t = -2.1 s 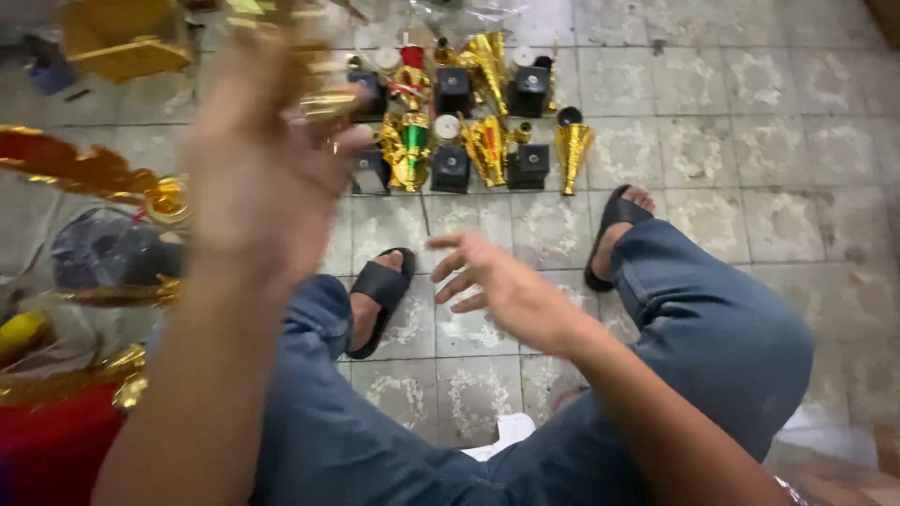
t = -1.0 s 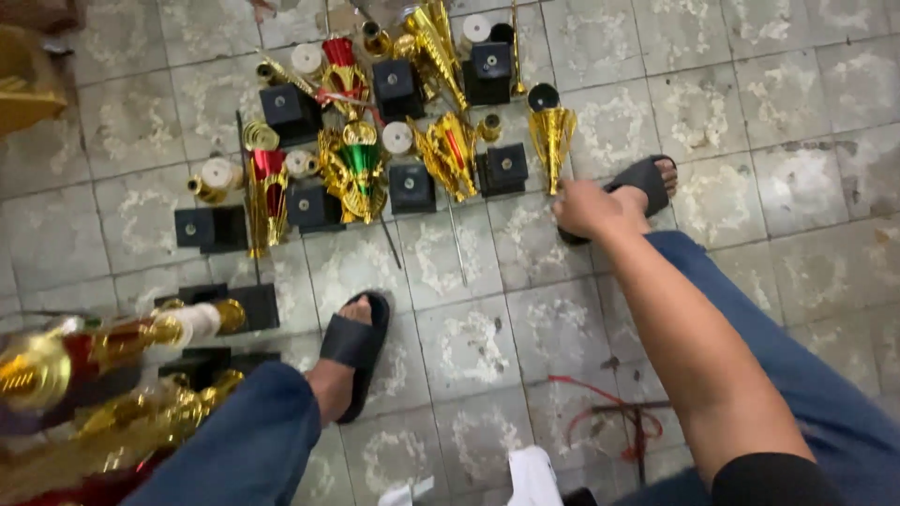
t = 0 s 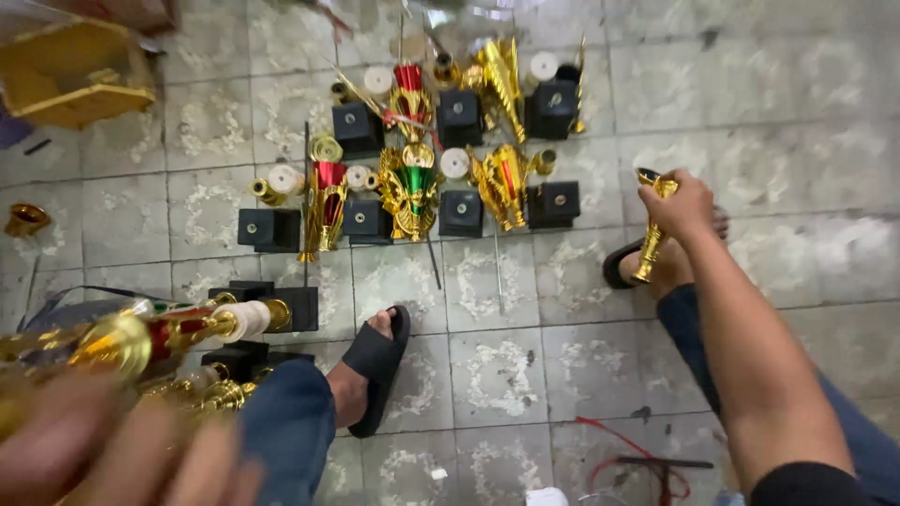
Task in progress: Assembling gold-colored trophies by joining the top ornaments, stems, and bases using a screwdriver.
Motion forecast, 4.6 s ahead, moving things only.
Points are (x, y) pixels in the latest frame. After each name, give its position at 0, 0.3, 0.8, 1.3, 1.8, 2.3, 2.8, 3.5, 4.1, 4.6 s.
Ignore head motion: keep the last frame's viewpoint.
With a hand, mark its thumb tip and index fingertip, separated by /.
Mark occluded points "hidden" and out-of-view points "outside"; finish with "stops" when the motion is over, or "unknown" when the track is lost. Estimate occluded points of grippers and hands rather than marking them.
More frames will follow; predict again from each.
gold trophy top ornament with metal rod: hidden (242, 323) (645, 430) (449, 365) (587, 440) (581, 422) (599, 456) (612, 471) (646, 482) (632, 465)
gold tapered trophy cup with handles: (654, 228) (808, 180) (647, 458) (616, 429) (608, 381) (608, 416) outside outside outside outside
left hand: (22, 453)/(55, 449) (200, 421)/(270, 354) outside/(660, 428) outside/(516, 378) outside/(609, 421) outside/(613, 420) outside/(642, 499) outside outside outside
right hand: (644, 189)/(661, 180) (807, 119)/(856, 120) (759, 431)/(698, 388) (790, 402)/(641, 350) (768, 355)/(663, 325) (757, 372)/(659, 327) (683, 465)/(604, 400) (648, 436)/(691, 472) (707, 478)/(690, 465) (631, 453)/(681, 471)

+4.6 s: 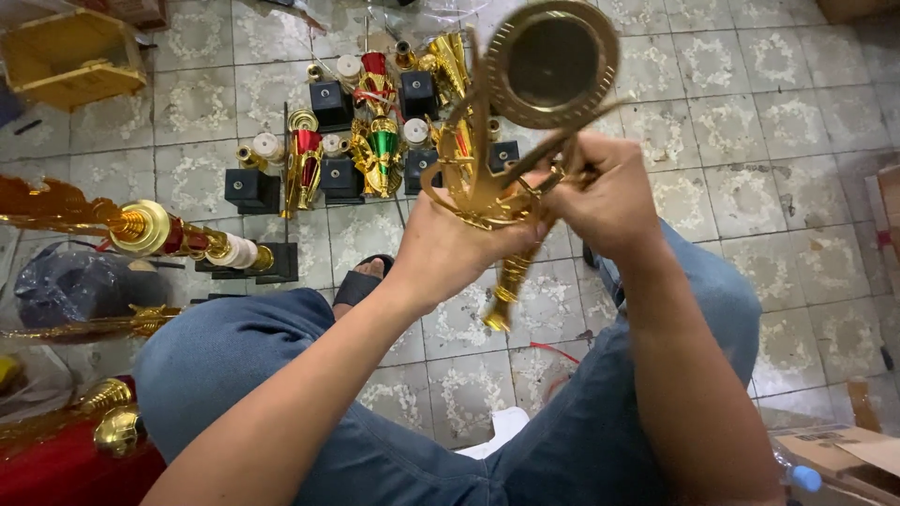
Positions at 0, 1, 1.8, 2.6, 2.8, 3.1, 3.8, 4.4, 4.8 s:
gold trophy top ornament with metal rod: (506, 148) (513, 128) (484, 111) (244, 51) (13, 149) outside outside (215, 44) (240, 47)
gold tapered trophy cup with handles: (520, 253) (528, 208) (518, 199) (532, 202) (502, 232) (498, 239) (492, 254) (466, 340) (468, 332)
round gold cup lid with black inside: hidden (578, 145) (564, 149) (531, 156) (477, 226) (470, 237) (459, 251) (430, 273) (427, 268)
left hand: (551, 229)/(536, 203) (547, 214)/(525, 195) (537, 201)/(515, 180) (323, 38)/(343, 44) (91, 60)/(161, 116) (92, 88)/(152, 126) (50, 52)/(95, 103) (286, 37)/(341, 22) (292, 48)/(344, 46)
right hand: (516, 175)/(548, 192) (599, 114)/(582, 107) (584, 125)/(536, 120) (517, 201)/(528, 142) (475, 259)/(469, 206) (471, 274)/(461, 221) (462, 292)/(448, 232) (444, 287)/(419, 276) (429, 270)/(412, 272)

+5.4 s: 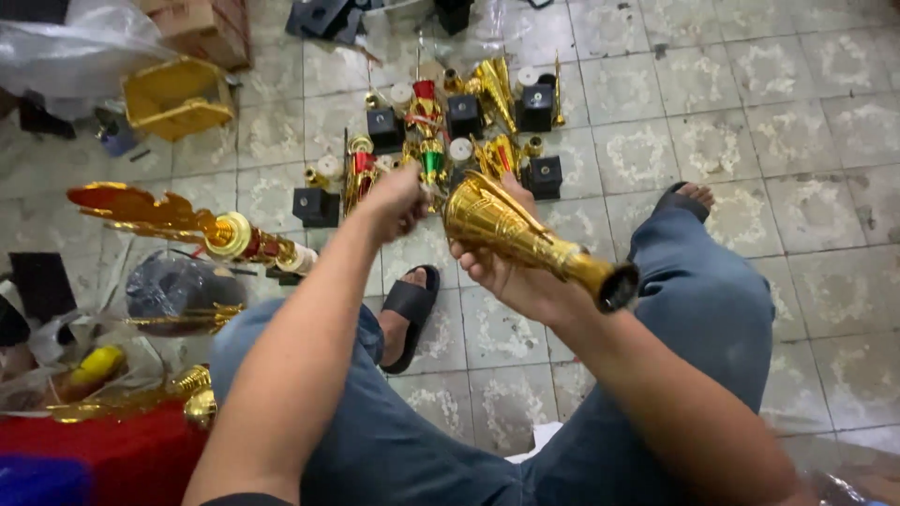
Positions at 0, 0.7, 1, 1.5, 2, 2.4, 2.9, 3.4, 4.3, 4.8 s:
gold trophy top ornament with metal rod: (436, 201) (452, 204) (447, 205) (438, 211) (435, 207) (469, 163) (479, 87) (485, 89) (474, 79) (470, 72)
gold tapered trophy cup with handles: (520, 239) (486, 270) (488, 280) (481, 284) (483, 278) (454, 273) (471, 267) (481, 254) (503, 239) (504, 243)
round gold cup lid with black inside: (464, 197) (473, 218) (471, 221) (465, 227) (469, 222) (470, 216) (470, 210) (487, 201) (494, 181) (506, 181)
left hand: (417, 166)/(430, 197) (464, 193)/(461, 211) (455, 189)/(450, 209) (446, 195)/(443, 212) (445, 195)/(441, 208) (479, 169)/(481, 203) (484, 127)/(517, 153) (509, 149)/(536, 170) (453, 127)/(414, 132) (476, 139)/(506, 124)
right hand: (513, 174)/(453, 233) (505, 200)/(454, 254) (505, 203)/(456, 253) (492, 204)/(448, 260) (497, 201)/(453, 257) (472, 196)/(441, 240) (473, 208)/(471, 209) (477, 213)/(497, 190) (492, 189)/(514, 166) (489, 185)/(508, 167)

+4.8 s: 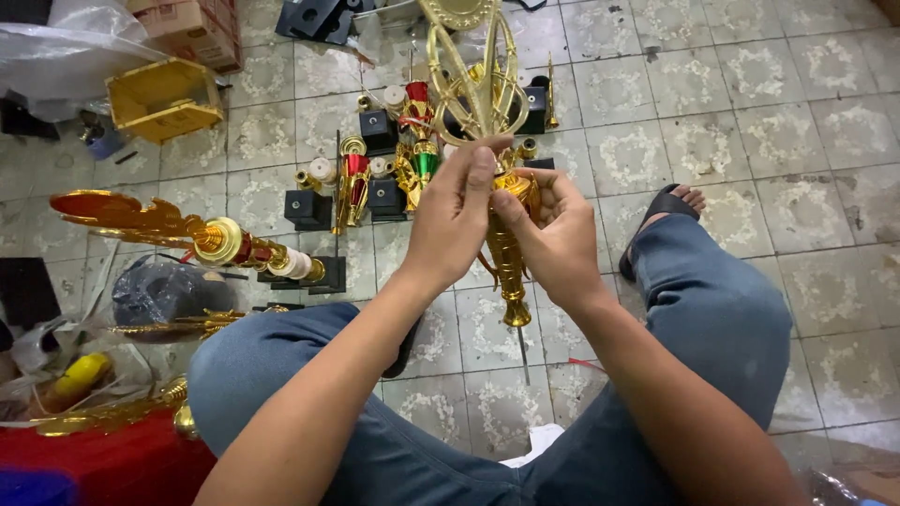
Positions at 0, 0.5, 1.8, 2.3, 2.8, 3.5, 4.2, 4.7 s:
gold trophy top ornament with metal rod: (475, 77) (497, 100) hidden hidden hidden (353, 59) (410, 105) (409, 98)
gold tapered trophy cup with handles: (509, 250) (527, 269) (234, 300) hidden hidden (460, 147) (510, 165) (515, 157)
round gold cup lid with black inside: (510, 187) (514, 187) hidden hidden hidden (404, 82) (456, 120) (459, 111)
gold bell-shaped stem piece: (527, 149) (527, 149) (527, 149) (521, 139) (578, 143) (643, 356) (738, 343) (754, 342)
left hand: (484, 146)/(511, 130) (568, 244)/(530, 155) (231, 249)/(231, 260) unknown
right hand: (494, 192)/(512, 173) (533, 173)/(522, 197) (559, 207)/(562, 212) (511, 144)/(530, 161) (579, 143)/(595, 151) (615, 374)/(707, 323) (688, 311)/(783, 348) (704, 329)/(798, 355)

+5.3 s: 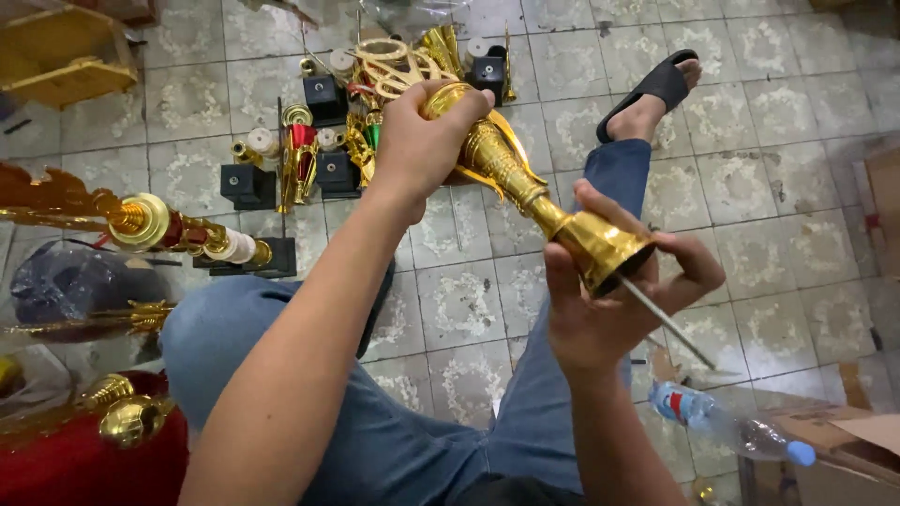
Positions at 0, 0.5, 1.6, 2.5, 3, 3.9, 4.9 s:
gold trophy top ornament with metal rod: (397, 70) (435, 120) hidden (394, 294) (396, 292) (421, 285) (431, 282)
gold tapered trophy cup with handles: (495, 157) (481, 165) (508, 124) (437, 283) (449, 309) (477, 311) (484, 308)
round gold cup lid with black inside: (447, 101) hidden hidden hidden (414, 296) (445, 297) (455, 296)
gold bell-shaped stem piece: (605, 250) (561, 241) hidden (491, 289) (496, 332) hidden hidden
left hand: (488, 94)/(462, 91) (491, 126)/(482, 142) (477, 95)/(496, 115) (400, 264)/(417, 274) (413, 284)/(427, 287) (443, 285)/(450, 282) (454, 280)/(461, 280)
right hand: (550, 243)/(649, 251) (491, 233)/(597, 221) (555, 132)/(543, 114) (503, 320)/(462, 211) (521, 217)/(523, 200) (506, 159)/(500, 149) (497, 175)/(502, 140)

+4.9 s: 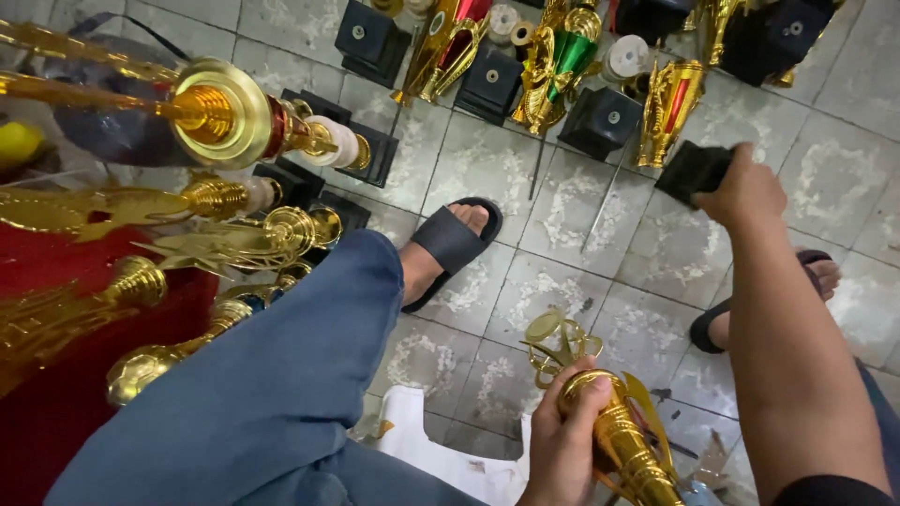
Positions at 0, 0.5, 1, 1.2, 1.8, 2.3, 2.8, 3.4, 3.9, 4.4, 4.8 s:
gold trophy top ornament with metal rod: (562, 346) (601, 405) hidden hidden hidden hidden hidden hidden hidden hidden hidden
gold tapered trophy cup with handles: (623, 439) (686, 474) (685, 425) (657, 402) (637, 401) (629, 375) (621, 382) (617, 374) (625, 385) hidden hidden
round gold cup lid with black inside: (588, 388) (636, 421) hidden hidden hidden hidden hidden hidden hidden hidden hidden
gold bell-shaped stem piece: hidden outside (769, 469) (721, 427) (684, 396) (656, 373) (661, 379) (663, 353) hidden hidden hidden
black square trophy base: (696, 173) (779, 274) outside outside outside outside outside outside outside outside outside
left hand: (603, 379)/(601, 362) (654, 413)/(659, 419) (687, 397)/(668, 392) (666, 378)/(650, 379) (662, 389)/(661, 411) (641, 353)/(643, 366) (645, 359)/(630, 370) (626, 361)/(625, 362) (650, 381)/(631, 376) (637, 342)/(642, 333) (649, 331)/(652, 326)
right hand: (696, 198)/(737, 154) outside unknown

